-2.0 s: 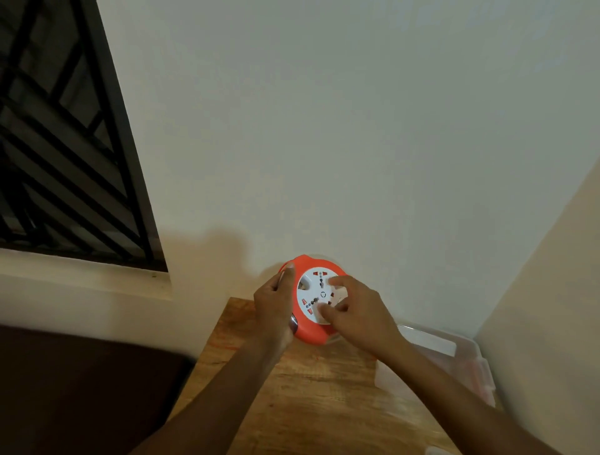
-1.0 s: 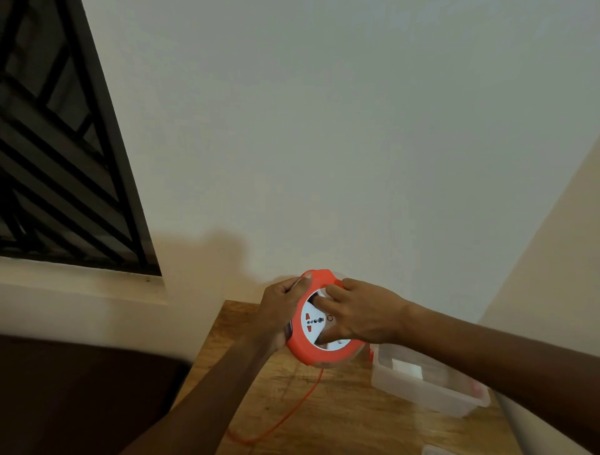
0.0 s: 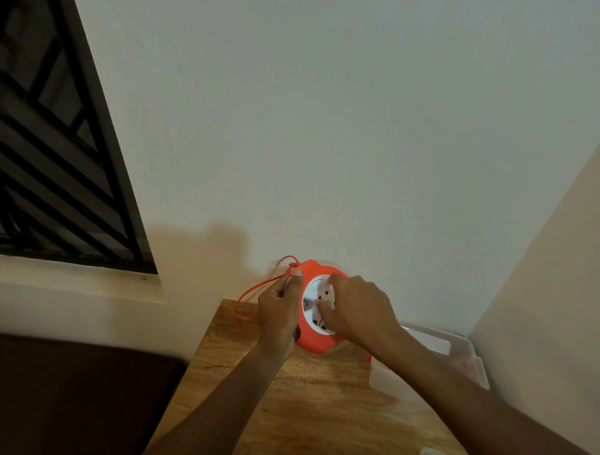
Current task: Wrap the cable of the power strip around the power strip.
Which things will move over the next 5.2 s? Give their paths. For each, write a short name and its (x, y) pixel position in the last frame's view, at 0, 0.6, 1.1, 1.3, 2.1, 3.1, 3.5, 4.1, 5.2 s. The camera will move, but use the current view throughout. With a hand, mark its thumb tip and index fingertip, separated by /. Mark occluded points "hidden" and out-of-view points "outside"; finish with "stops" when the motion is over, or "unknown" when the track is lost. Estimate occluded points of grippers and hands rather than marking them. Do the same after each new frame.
red and white power strip reel: (321, 306) (340, 329) (350, 346) (348, 348) (311, 320) (307, 311) (309, 320) (305, 332) (310, 317)
left hand: (298, 272)/(307, 285) (318, 290)/(322, 289) (327, 305)/(336, 306) (326, 306)/(335, 309) (288, 284)/(297, 287) (287, 279)/(295, 279) (289, 286)/(296, 291) (287, 292)/(292, 297) (286, 288)/(295, 292)
right hand: (317, 298)/(326, 280) (312, 282)/(316, 282) (323, 257)/(326, 230) (324, 253)/(314, 239) (337, 340)/(307, 326) (295, 307)/(313, 286) (293, 323)/(304, 324) (329, 355)/(291, 338) (306, 312)/(316, 291)

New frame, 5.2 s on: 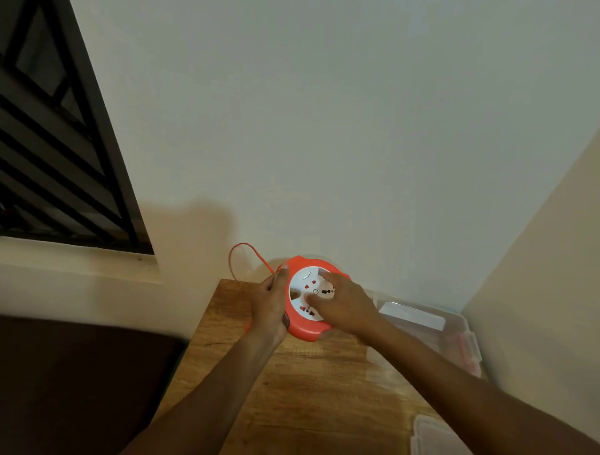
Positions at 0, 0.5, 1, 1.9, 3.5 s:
red and white power strip reel: (312, 296) (309, 309) (309, 322) (313, 307) (327, 329)
left hand: (287, 268)/(297, 272) (288, 273)/(292, 270) (302, 280)/(303, 281) (290, 276)/(293, 271) (317, 293)/(317, 304)
right hand: (308, 292)/(318, 272) (340, 326)/(317, 319) (340, 339)/(308, 338) (305, 317)/(306, 279) (289, 282)/(296, 285)

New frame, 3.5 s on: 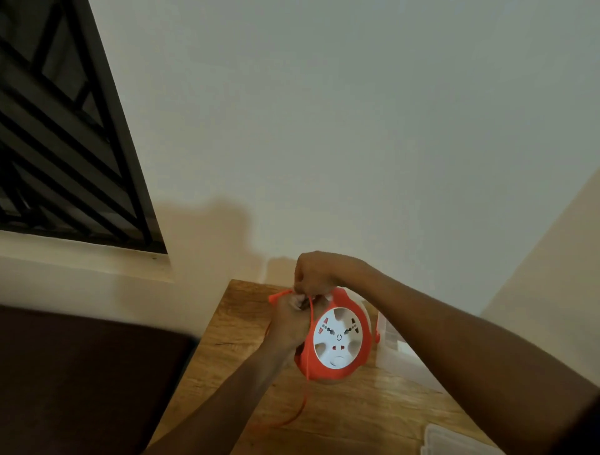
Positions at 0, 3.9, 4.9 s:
red and white power strip reel: (337, 336) (336, 326) (334, 319)
left hand: (327, 298)/(327, 310) (322, 284)/(314, 279) (322, 282)/(327, 284)
right hand: (299, 286)/(306, 289) (322, 277)/(319, 274) (354, 346)/(317, 322)

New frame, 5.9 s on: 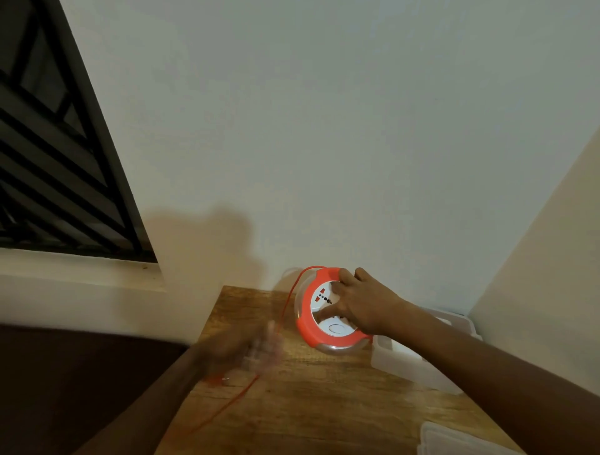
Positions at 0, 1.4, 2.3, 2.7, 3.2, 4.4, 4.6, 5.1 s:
red and white power strip reel: (333, 309) (318, 306) (319, 296) (315, 297) (316, 310) (319, 301) (313, 303) (304, 311)
left hand: (276, 336)/(276, 353) (304, 274)/(309, 278) (303, 264)/(311, 272) (295, 266)/(306, 276) (301, 273)/(309, 278) (301, 270)/(311, 272) (293, 272)/(304, 279) (293, 272)/(305, 278)
right hand: (348, 327)/(313, 306) (328, 322)/(316, 303) (309, 309)/(306, 272) (311, 297)/(324, 288) (334, 331)/(309, 324) (307, 304)/(333, 284) (306, 328)/(315, 289) (327, 339)/(298, 325)

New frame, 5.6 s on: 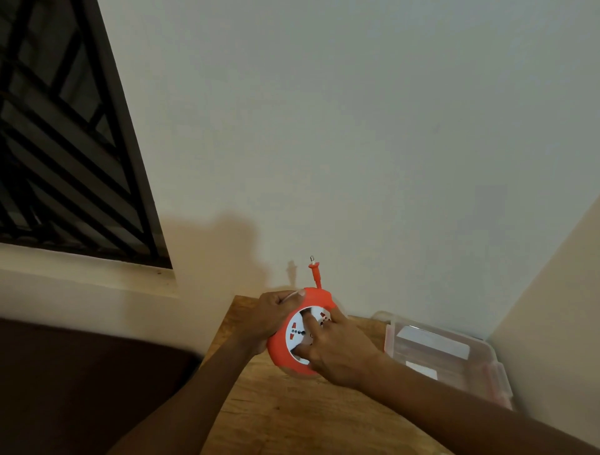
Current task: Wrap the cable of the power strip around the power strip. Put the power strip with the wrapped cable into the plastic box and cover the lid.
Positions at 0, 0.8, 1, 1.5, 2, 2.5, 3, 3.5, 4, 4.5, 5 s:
red and white power strip reel: (305, 332) (267, 351) (266, 360) (267, 361) (256, 356) (256, 356) (256, 356) (256, 356) (256, 356) (261, 360) (234, 368)
clear plastic box: (446, 365) (446, 365) (446, 365) (446, 365) (441, 364) (436, 367) (377, 346) (347, 356) (350, 360) stops
clear plastic lid: outside outside outside outside outside outside outside outside outside (355, 454) (355, 454)
left hand: (299, 292)/(307, 298) (245, 334)/(250, 333) (239, 356)/(246, 350) (260, 345)/(264, 337) (407, 335)/(399, 329) (400, 360)/(386, 348) (336, 338)/(325, 333) (306, 351)/(299, 353) (298, 329)/(297, 348) (266, 344)/(259, 327) (226, 346)/(220, 353)
right hand: (316, 366)/(295, 341) (288, 359)/(294, 349) (287, 369)/(286, 359) (297, 378)/(302, 363) outside outside outside outside outside (270, 405)/(269, 399) (237, 377)/(253, 367)

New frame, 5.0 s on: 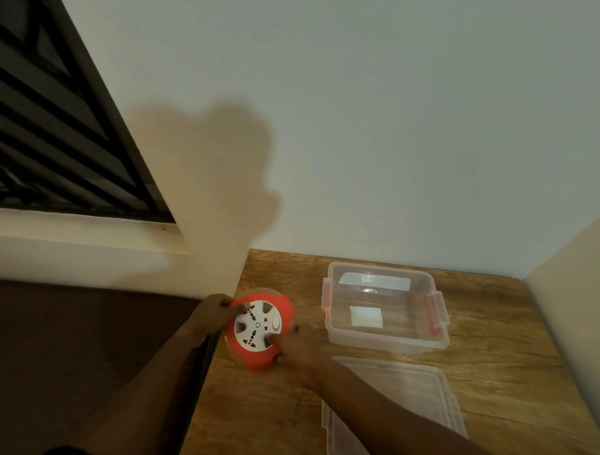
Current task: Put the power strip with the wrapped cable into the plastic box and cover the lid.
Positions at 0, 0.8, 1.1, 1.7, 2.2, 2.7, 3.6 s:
red and white power strip reel: (259, 326) (401, 286) (392, 304) (386, 317) stops
clear plastic lid: (394, 410) (394, 410) (394, 410) (394, 410) (394, 410) (397, 417) (409, 290)
left hand: (248, 305)/(242, 311) (385, 290)/(371, 260) (382, 305)/(367, 280) (380, 326)/(366, 300) (348, 322)/(347, 326) (331, 391)/(320, 377) (328, 279)/(337, 273)
right hand: (265, 338)/(280, 325) (423, 294)/(436, 287) (415, 304)/(429, 296) (402, 318)/(416, 304) (463, 350)/(469, 343) (468, 435)/(461, 419) (487, 304)/(493, 297)

